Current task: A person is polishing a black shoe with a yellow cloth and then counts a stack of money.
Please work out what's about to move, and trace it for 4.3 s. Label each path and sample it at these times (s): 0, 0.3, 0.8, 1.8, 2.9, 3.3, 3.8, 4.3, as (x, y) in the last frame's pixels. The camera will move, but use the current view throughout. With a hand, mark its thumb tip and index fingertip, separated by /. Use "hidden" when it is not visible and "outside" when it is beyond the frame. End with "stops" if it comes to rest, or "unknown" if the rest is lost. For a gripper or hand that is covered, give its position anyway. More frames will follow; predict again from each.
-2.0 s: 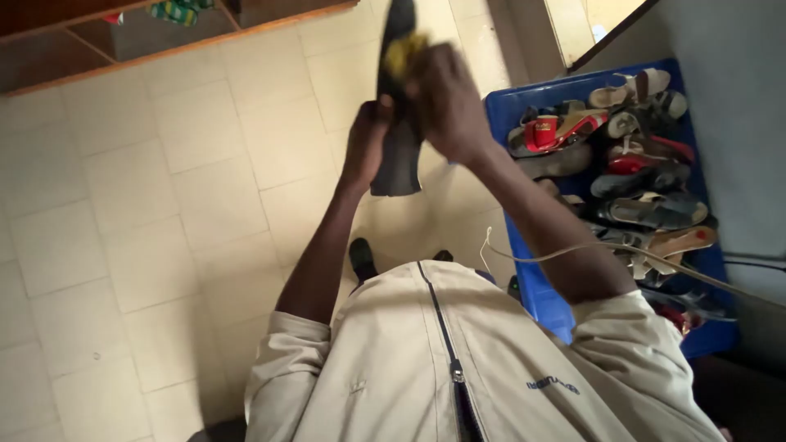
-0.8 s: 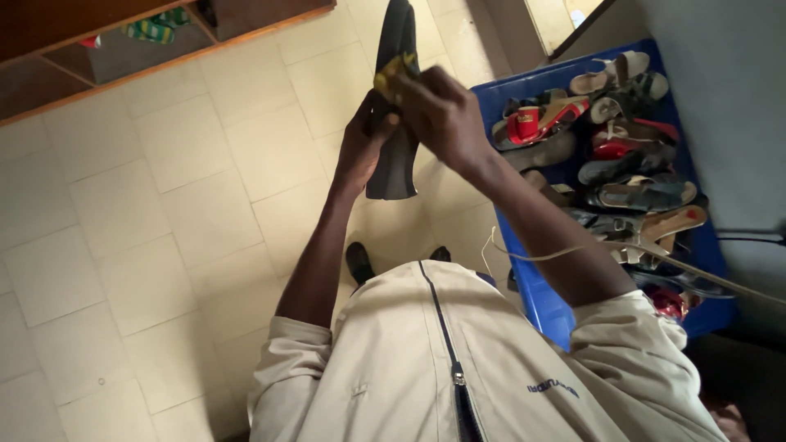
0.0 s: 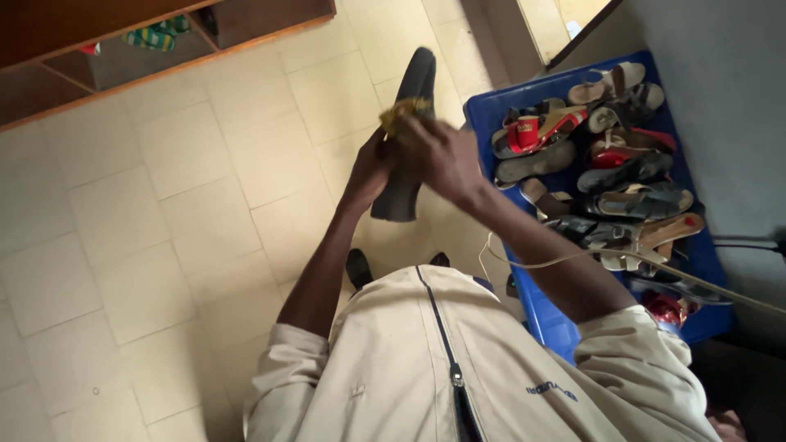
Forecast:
black slip-on shoe: (403, 142) (417, 134) (418, 144) (411, 120) (408, 116) (402, 91) (406, 97) (383, 85)
yellow cloth: (404, 117) (431, 54) (451, 60) (418, 135) (413, 149) (413, 106) (414, 120) (396, 135)
left hand: (403, 151)/(399, 122) (423, 147)/(415, 119) (427, 162)/(414, 135) (410, 157)/(392, 121) (386, 114)/(387, 116) (392, 110)/(376, 99) (397, 123)/(377, 101) (365, 101)/(355, 85)
right hand: (406, 146)/(400, 119) (431, 71)/(437, 54) (446, 82)/(461, 76) (410, 158)/(414, 146) (408, 176)/(412, 165) (412, 127)/(410, 105) (414, 149)/(410, 110) (391, 154)/(395, 131)

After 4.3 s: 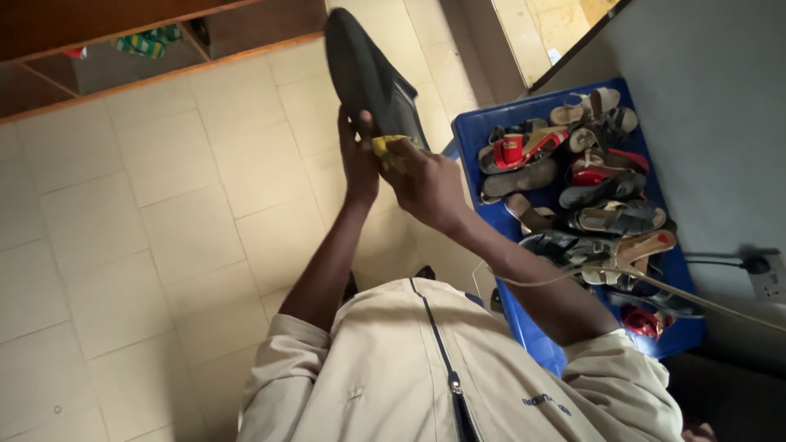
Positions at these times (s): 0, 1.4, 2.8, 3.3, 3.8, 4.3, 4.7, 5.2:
black slip-on shoe: (378, 101) (373, 119) (399, 93) (388, 99) (415, 91) (421, 99) (413, 94) (412, 130)
yellow cloth: (391, 147) (427, 157) (430, 138) (423, 146) (436, 116) (452, 98) (434, 131) (436, 113)
left hand: (361, 115)/(350, 99) (354, 120)/(370, 105) (399, 115)/(411, 104) (385, 107)/(396, 99) (406, 122)/(389, 95) (421, 131)/(408, 107) (406, 123)/(391, 99) (421, 169)/(411, 122)
right hand: (385, 166)/(390, 144) (445, 176)/(429, 158) (444, 165)/(431, 134) (422, 170)/(424, 143) (438, 145)/(442, 118) (445, 115)/(453, 95) (429, 161)/(434, 130) (436, 147)/(440, 106)

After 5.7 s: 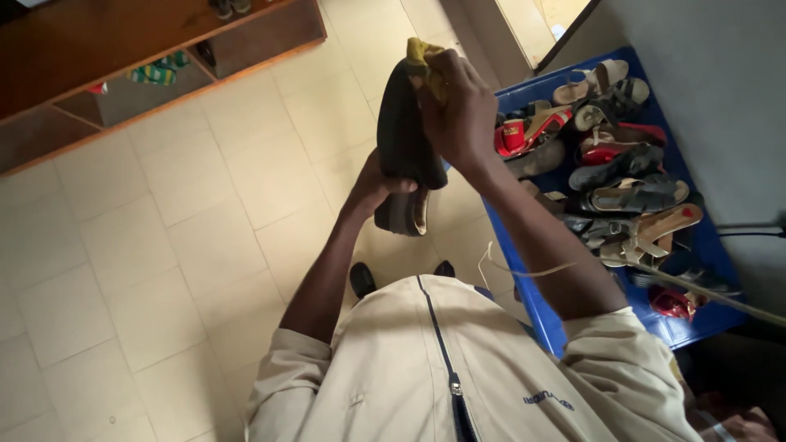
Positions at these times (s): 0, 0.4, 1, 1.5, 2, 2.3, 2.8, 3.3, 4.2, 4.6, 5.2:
black slip-on shoe: (405, 145) (374, 125) (387, 144) (358, 139) (401, 155) (394, 169) (397, 154) (388, 140) (387, 109) (374, 106) (385, 134)
yellow cloth: (424, 59) (383, 145) (391, 75) (389, 143) (418, 76) (377, 129) (416, 86) (416, 102) (405, 124) (383, 134) (387, 162)
left hand: (413, 189)/(409, 147) (384, 160)/(379, 134) (401, 188)/(403, 146) (365, 168)/(367, 138) (407, 200)/(414, 146) (403, 161)/(403, 139) (398, 198)/(390, 129) (403, 173)/(355, 115) (378, 120)/(389, 114) (350, 112)/(374, 113) (354, 113)/(396, 110)
right hand: (422, 81)/(429, 58) (381, 187)/(378, 152) (394, 100)/(397, 70) (396, 167)/(390, 144) (418, 107)/(424, 75) (380, 169)/(366, 146) (412, 84)/(414, 105) (403, 126)/(413, 98) (410, 127)/(407, 94) (398, 163)/(384, 136) (399, 175)/(392, 168)

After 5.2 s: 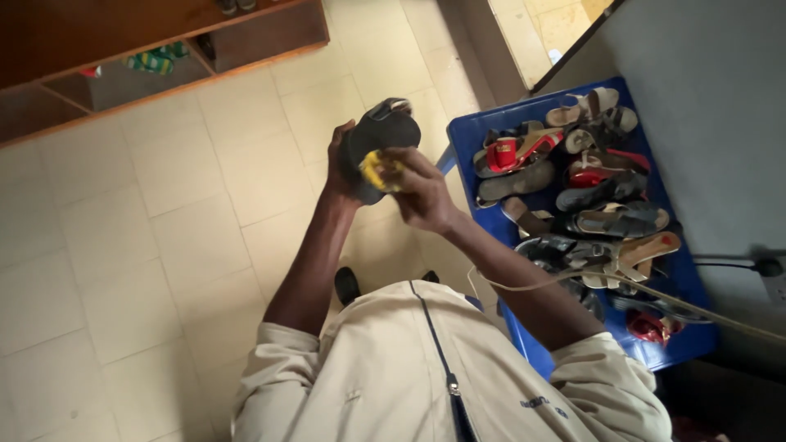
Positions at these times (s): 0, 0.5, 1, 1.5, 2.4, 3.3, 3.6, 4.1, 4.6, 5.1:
black slip-on shoe: (379, 142) (364, 142) (347, 144) (366, 154) (368, 142) (375, 137) (391, 153) (362, 142) (350, 130) (378, 138)
yellow cloth: (378, 171) (367, 185) (347, 176) (352, 134) (351, 147) (365, 146) (411, 94) (378, 136) (385, 140) (404, 111)
left hand: (350, 120)/(391, 120) (334, 118)/(371, 113) (324, 127)/(353, 132) (347, 145)/(361, 155) (343, 145)/(360, 150) (345, 132)/(375, 136) (366, 138)/(400, 144) (338, 119)/(373, 112) (320, 121)/(350, 105) (358, 128)/(386, 119)
right hand: (389, 184)/(383, 177) (392, 204)/(367, 190) (351, 210)/(340, 176) (348, 143)/(341, 125) (366, 172)/(344, 146) (371, 173)/(350, 150) (412, 107)/(407, 82) (386, 164)/(370, 135) (393, 170)/(390, 141) (414, 135)/(407, 100)

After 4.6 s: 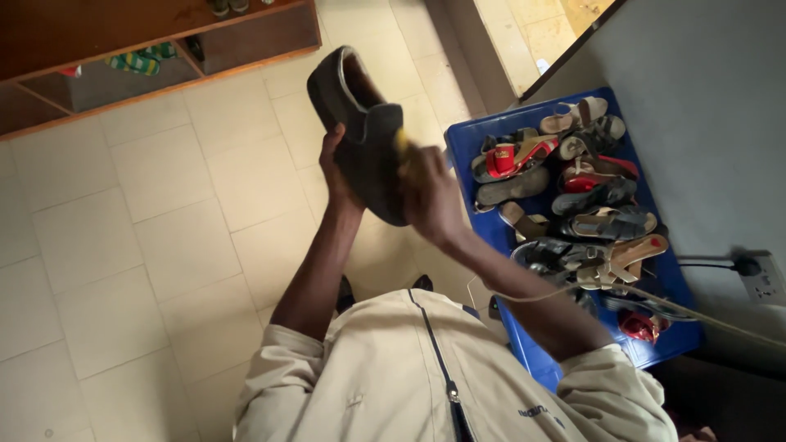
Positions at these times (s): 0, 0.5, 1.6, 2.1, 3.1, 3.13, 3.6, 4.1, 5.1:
black slip-on shoe: (366, 138) (393, 145) (392, 151) (386, 139) (410, 159) (407, 158) (401, 158) (396, 169) (394, 164)
yellow cloth: (404, 147) (424, 119) (432, 142) (409, 153) (454, 117) (443, 119) (429, 122) (431, 123) (426, 98)
left hand: (337, 128)/(365, 112) (375, 135)/(400, 127) (351, 131)/(389, 122) (374, 132)/(378, 132) (421, 176)/(407, 151) (418, 172)/(405, 149) (427, 175)/(408, 144) (419, 185)/(397, 146) (408, 182)/(387, 142)
right hand: (411, 177)/(409, 149) (433, 143)/(429, 109) (432, 158)/(431, 142) (423, 182)/(409, 158) (455, 138)/(453, 105) (444, 144)/(444, 113) (429, 151)/(418, 116) (420, 163)/(422, 118) (430, 114)/(426, 100)

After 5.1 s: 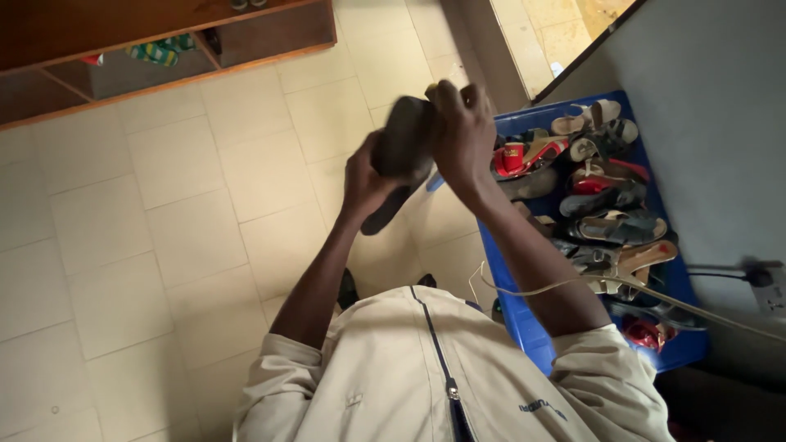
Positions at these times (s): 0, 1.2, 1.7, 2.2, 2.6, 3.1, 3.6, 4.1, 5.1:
black slip-on shoe: (400, 155) (407, 132) (398, 111) (362, 105) (360, 118) (374, 129) (358, 121) (242, 121) (235, 128)
yellow cloth: (435, 90) (447, 123) (435, 116) (440, 139) (418, 172) (434, 158) (404, 118) (337, 108) (332, 163)
left hand: (414, 173)/(394, 133) (394, 152)/(420, 146) (395, 124)/(395, 122) (381, 120)/(349, 114) (369, 131)/(351, 128) (374, 135)/(382, 124) (364, 131)/(375, 118) (229, 123)/(256, 112) (220, 132)/(252, 117)
right hand: (438, 106)/(435, 91) (426, 140)/(439, 104) (443, 150)/(439, 109) (473, 169)/(446, 143) (450, 194)/(419, 180) (466, 164)/(438, 166) (447, 154)/(408, 116) (381, 113)/(341, 108) (350, 167)/(313, 154)

